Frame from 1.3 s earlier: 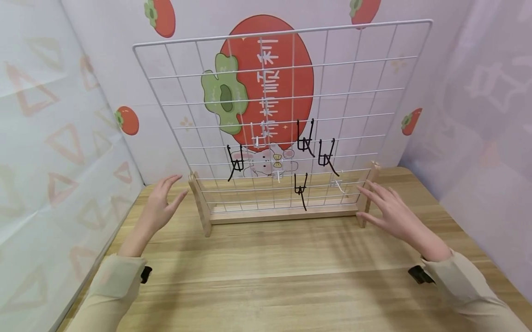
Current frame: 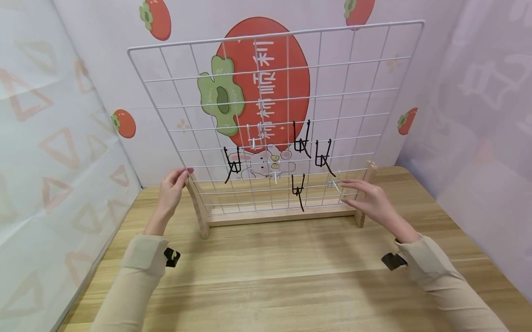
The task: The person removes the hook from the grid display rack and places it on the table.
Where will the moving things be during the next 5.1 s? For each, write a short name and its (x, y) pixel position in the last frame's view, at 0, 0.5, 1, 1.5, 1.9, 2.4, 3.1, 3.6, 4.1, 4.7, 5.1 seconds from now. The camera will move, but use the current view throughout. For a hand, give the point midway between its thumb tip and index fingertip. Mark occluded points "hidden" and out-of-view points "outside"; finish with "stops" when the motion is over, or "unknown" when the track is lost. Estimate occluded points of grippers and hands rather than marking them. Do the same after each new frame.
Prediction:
white metal hook: (333, 183) (333, 183) (333, 183) (331, 184) (332, 185) (333, 181) (339, 175) (343, 177) (347, 185) (350, 196) (351, 206)
right hand: (344, 194) (338, 193) (336, 192) (337, 192) (338, 188) (339, 184) (345, 180) (349, 183) (354, 190) (357, 201) (356, 211)

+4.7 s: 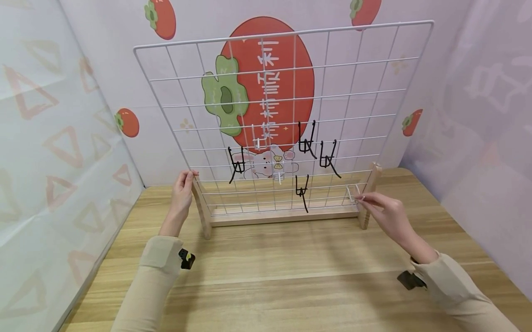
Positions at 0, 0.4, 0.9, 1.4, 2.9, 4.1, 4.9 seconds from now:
white metal hook: (355, 197) (356, 208) (356, 216) (357, 222) (357, 226) stops
right hand: (362, 202) (361, 212) (358, 219) (356, 226) (356, 231) (349, 237) (349, 240)

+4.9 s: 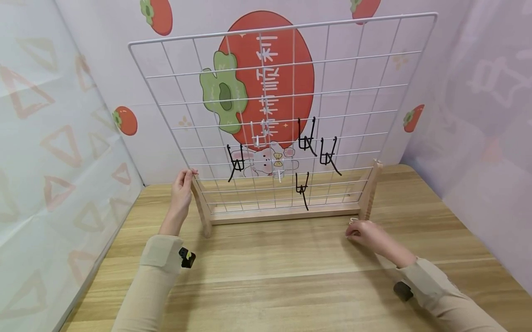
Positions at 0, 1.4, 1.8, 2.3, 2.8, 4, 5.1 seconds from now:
right hand: (349, 238) (345, 203) (341, 191) (341, 181) (339, 170) (336, 164) (338, 146)

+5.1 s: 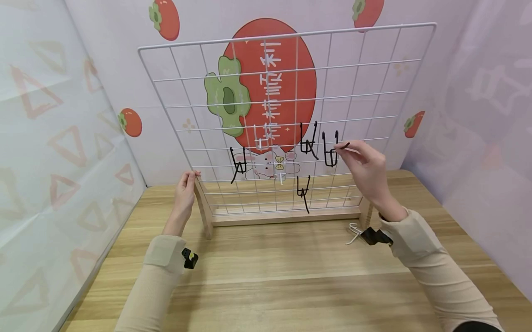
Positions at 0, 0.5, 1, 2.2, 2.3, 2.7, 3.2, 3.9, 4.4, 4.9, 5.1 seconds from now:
black metal hook: (332, 152) (334, 153) (335, 160) (339, 189) (340, 192) (340, 201) (340, 211) (340, 220) (341, 223) stops
right hand: (339, 150) (342, 152) (345, 161) (347, 191) (347, 193) (345, 202) (345, 212) (344, 218) (342, 221) stops

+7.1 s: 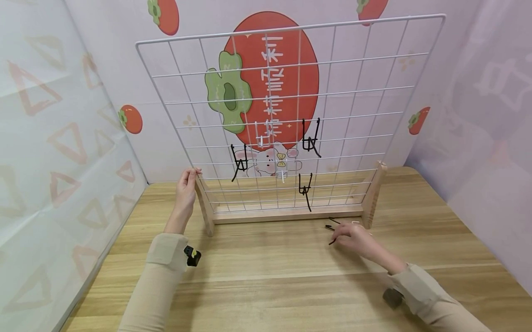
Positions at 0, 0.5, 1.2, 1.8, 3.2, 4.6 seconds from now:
right hand: (336, 241) (335, 247) (335, 254) (334, 251) (334, 205) (328, 157)

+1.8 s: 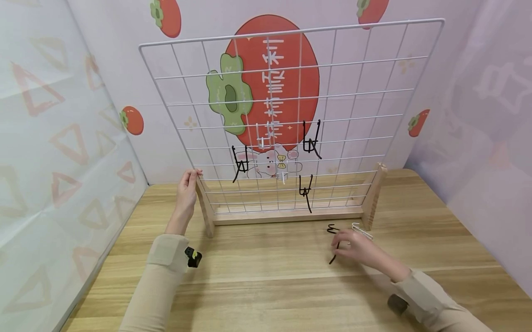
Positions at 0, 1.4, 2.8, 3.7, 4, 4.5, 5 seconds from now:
right hand: (334, 252) (334, 206) (328, 158) (313, 151) (312, 151) (314, 149) (317, 142)

